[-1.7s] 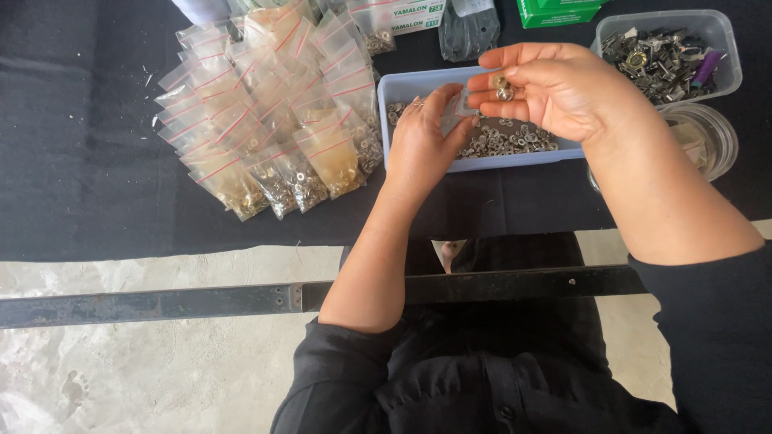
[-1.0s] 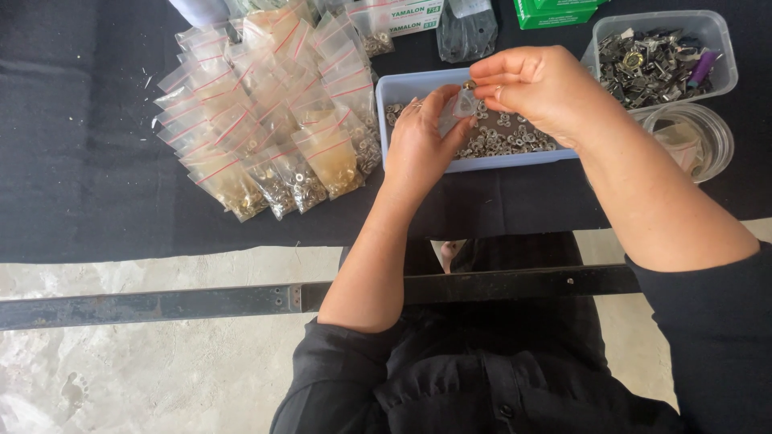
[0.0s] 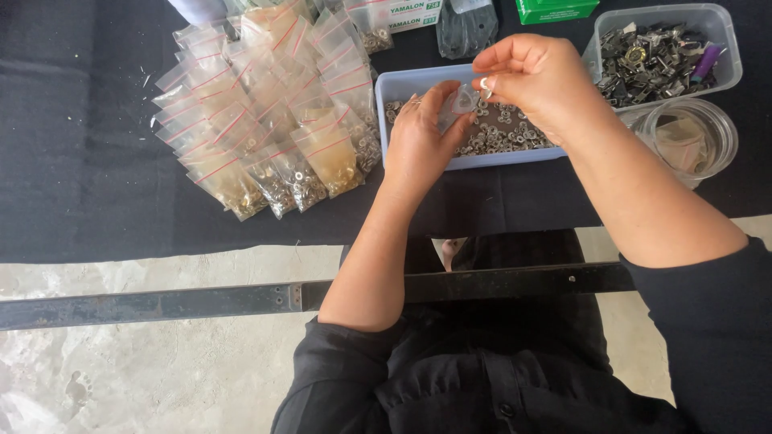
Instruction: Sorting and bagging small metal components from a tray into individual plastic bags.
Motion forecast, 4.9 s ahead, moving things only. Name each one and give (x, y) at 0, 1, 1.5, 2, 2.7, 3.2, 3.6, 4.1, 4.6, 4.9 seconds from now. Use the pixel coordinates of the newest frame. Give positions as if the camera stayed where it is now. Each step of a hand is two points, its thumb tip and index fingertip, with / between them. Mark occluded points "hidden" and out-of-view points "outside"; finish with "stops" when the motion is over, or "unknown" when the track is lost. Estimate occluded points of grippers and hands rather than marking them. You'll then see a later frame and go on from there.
small clear zip bag with red seal: (456, 107) (458, 123) (450, 115) (410, 97) (457, 106) (455, 106) (458, 112) (458, 115) (457, 113) (460, 105)
pinch of small silver metal rings: (485, 86) (457, 152) (444, 147) (421, 128) hidden hidden hidden hidden hidden hidden
left hand: (471, 118)/(455, 87) (434, 97)/(466, 70) (421, 90)/(467, 76) (370, 82)/(406, 55) (479, 132)/(455, 73) (471, 121)/(453, 83) (478, 128)/(460, 88) (473, 125)/(466, 89) (471, 121)/(466, 88) (469, 119)/(462, 82)
right hand: (483, 79)/(477, 67) (481, 96)/(470, 68) (482, 78)/(472, 78) (481, 155)/(476, 148) (487, 114)/(486, 99) (492, 101)/(487, 77) (485, 100)/(482, 77) (484, 102)/(468, 86) (487, 100)/(462, 87) (491, 89)/(472, 81)

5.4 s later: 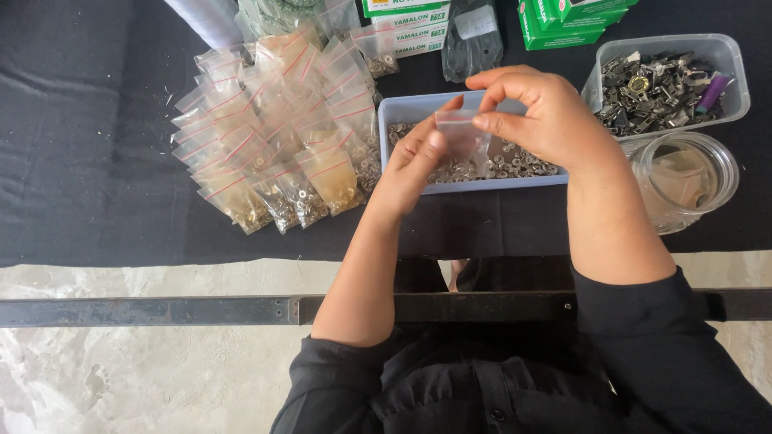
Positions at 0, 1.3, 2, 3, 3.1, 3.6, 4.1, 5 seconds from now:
small clear zip bag with red seal: (462, 141) (448, 175) (408, 131) (443, 133) (445, 134) (454, 134) (463, 136) (462, 137)
pinch of small silver metal rings: hidden hidden hidden hidden hidden (501, 139) (518, 114) (489, 116)
left hand: (440, 136)/(462, 105) (422, 179)/(478, 139) (401, 148)/(414, 107) (443, 148)/(451, 117) (447, 150)/(454, 119) (457, 149)/(459, 119) (471, 154)/(466, 121) (473, 153)/(468, 127)
right hand: (476, 121)/(485, 121) (469, 142)/(464, 142) (471, 114)/(459, 105) (505, 177)/(522, 163) (502, 177)/(520, 163) (499, 139)/(495, 133) (512, 122)/(504, 110) (488, 121)/(478, 110)

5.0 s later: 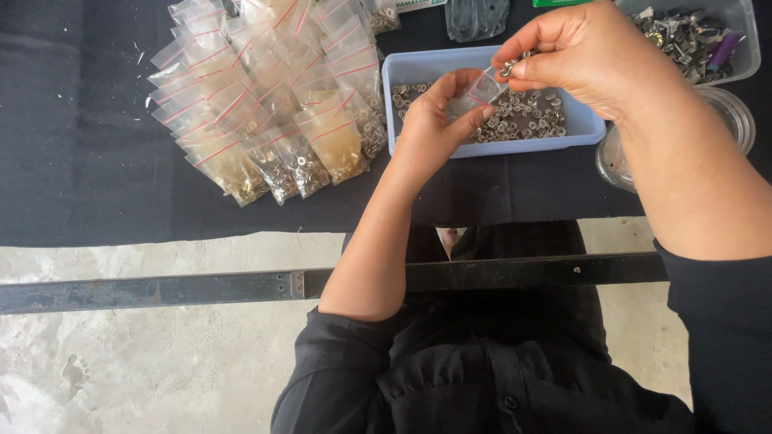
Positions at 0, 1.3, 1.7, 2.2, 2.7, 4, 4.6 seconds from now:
small clear zip bag with red seal: (478, 93) (476, 93) (477, 92) (477, 92) (478, 92) (484, 117) (519, 86)
pinch of small silver metal rings: (509, 68) (529, 60) (521, 69) (527, 62) (515, 69) hidden hidden
left hand: (490, 110)/(484, 81) (491, 107)/(485, 79) (491, 107)/(485, 78) (491, 107)/(484, 80) (491, 107)/(486, 80) (471, 95)/(504, 84) (504, 123)/(515, 102)
right hand: (509, 73)/(498, 61) (535, 57)/(517, 44) (518, 73)/(502, 59) (533, 55)/(519, 40) (519, 63)/(499, 55) (510, 84)/(499, 77) (558, 54)/(557, 50)

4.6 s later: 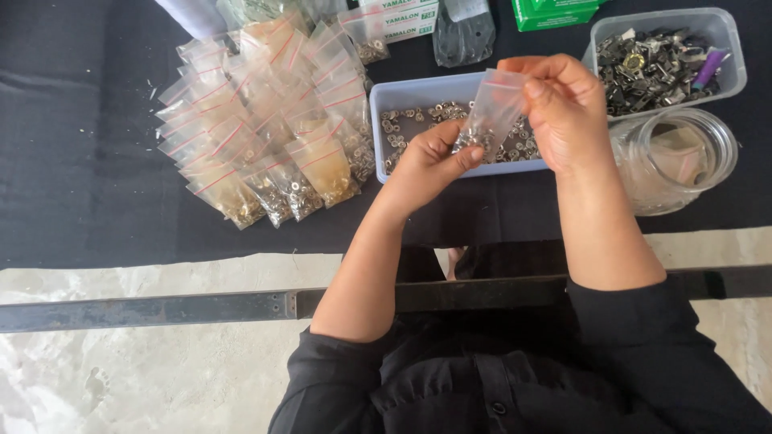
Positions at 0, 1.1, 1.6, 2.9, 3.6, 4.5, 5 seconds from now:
small clear zip bag with red seal: (492, 115) (389, 33) (382, 30) (371, 49) stops
small clear zip bag with red seal: hidden hidden hidden hidden (718, 130) (488, 169) (499, 187)
left hand: (481, 149)/(492, 128) (393, 28)/(399, 21) (362, 22)/outside (471, 161)/(486, 141) (473, 165)/(483, 138) (489, 178)/(484, 172) (510, 193)/(508, 168)
right hand: (528, 84)/(528, 80) (540, 86)/(532, 74) (521, 101)/(510, 87) (689, 157)/(653, 153) outside (551, 172)/(551, 159) (503, 211)/(497, 179)

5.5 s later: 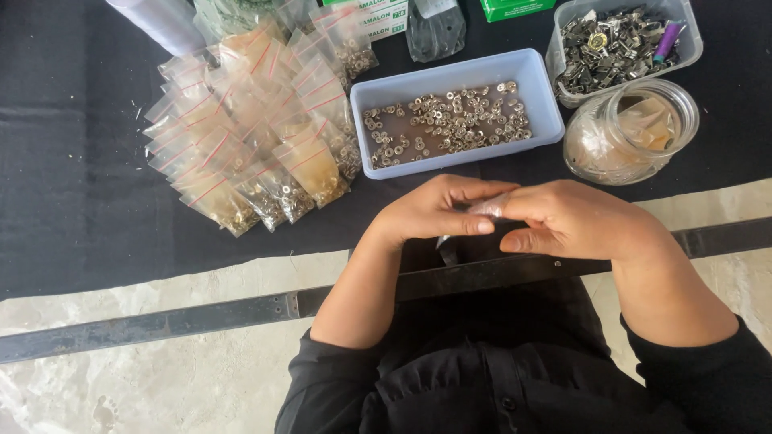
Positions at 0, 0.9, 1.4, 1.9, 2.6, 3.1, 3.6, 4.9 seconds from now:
small clear zip bag with red seal: (478, 215) (479, 260) (476, 264) (483, 270) (419, 155) (430, 93) (425, 96) (438, 108)
pinch of small silver metal rings: hidden hidden hidden hidden hidden hidden (467, 119) (460, 85)
left hand: (491, 230)/(519, 187) (475, 280)/(520, 252) (473, 288)/(518, 258) (483, 291)/(527, 263) (410, 160)/(419, 101) (459, 113)/(422, 54) (448, 113)/(417, 62) (453, 123)/(439, 83)
right hand: (504, 249)/(480, 214) (392, 129)/(368, 121) (395, 171)/(398, 159) (391, 162)/(380, 166) (475, 136)/(485, 101) (464, 148)/(465, 139) (469, 125)/(459, 119) (457, 88)/(445, 83)

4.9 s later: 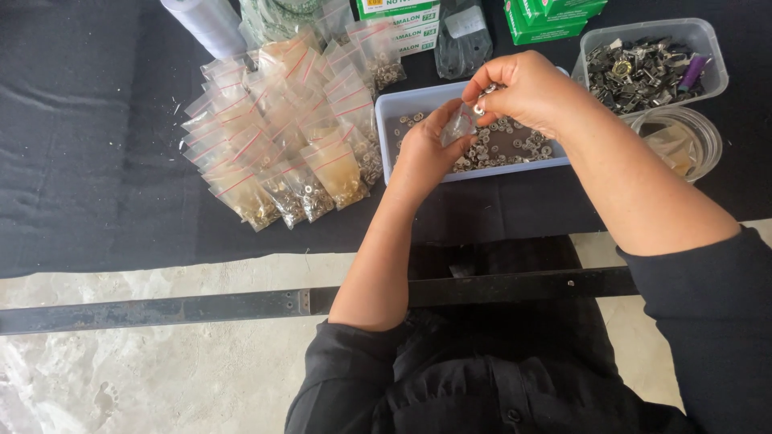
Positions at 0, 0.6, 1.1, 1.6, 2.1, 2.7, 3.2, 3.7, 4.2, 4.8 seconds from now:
small clear zip bag with red seal: (458, 124) (457, 127) (457, 124) (456, 125) (458, 124) (457, 125) (441, 115) (442, 112) (444, 119) (452, 118)
pinch of small silver metal rings: (481, 104) (478, 110) (470, 108) (477, 102) (476, 102) (462, 119) hidden hidden hidden hidden
pinch of small silver metal rings: hidden hidden hidden hidden hidden hidden hidden hidden (495, 120) (502, 107)
left hand: (472, 139)/(461, 101) (473, 136)/(464, 104) (473, 135)/(460, 102) (472, 134)/(459, 104) (472, 134)/(460, 100) (473, 134)/(458, 100) (459, 120)/(443, 92) (457, 121)/(441, 90) (461, 124)/(445, 94) (472, 131)/(450, 90)
right hand: (478, 106)/(467, 101) (477, 109)/(464, 113) (479, 104)/(464, 105) (476, 109)/(460, 108) (486, 99)/(454, 102) (456, 83)/(438, 77) (483, 118)/(471, 103) (478, 157)/(469, 153) (496, 122)/(488, 113) (505, 109)/(494, 96)

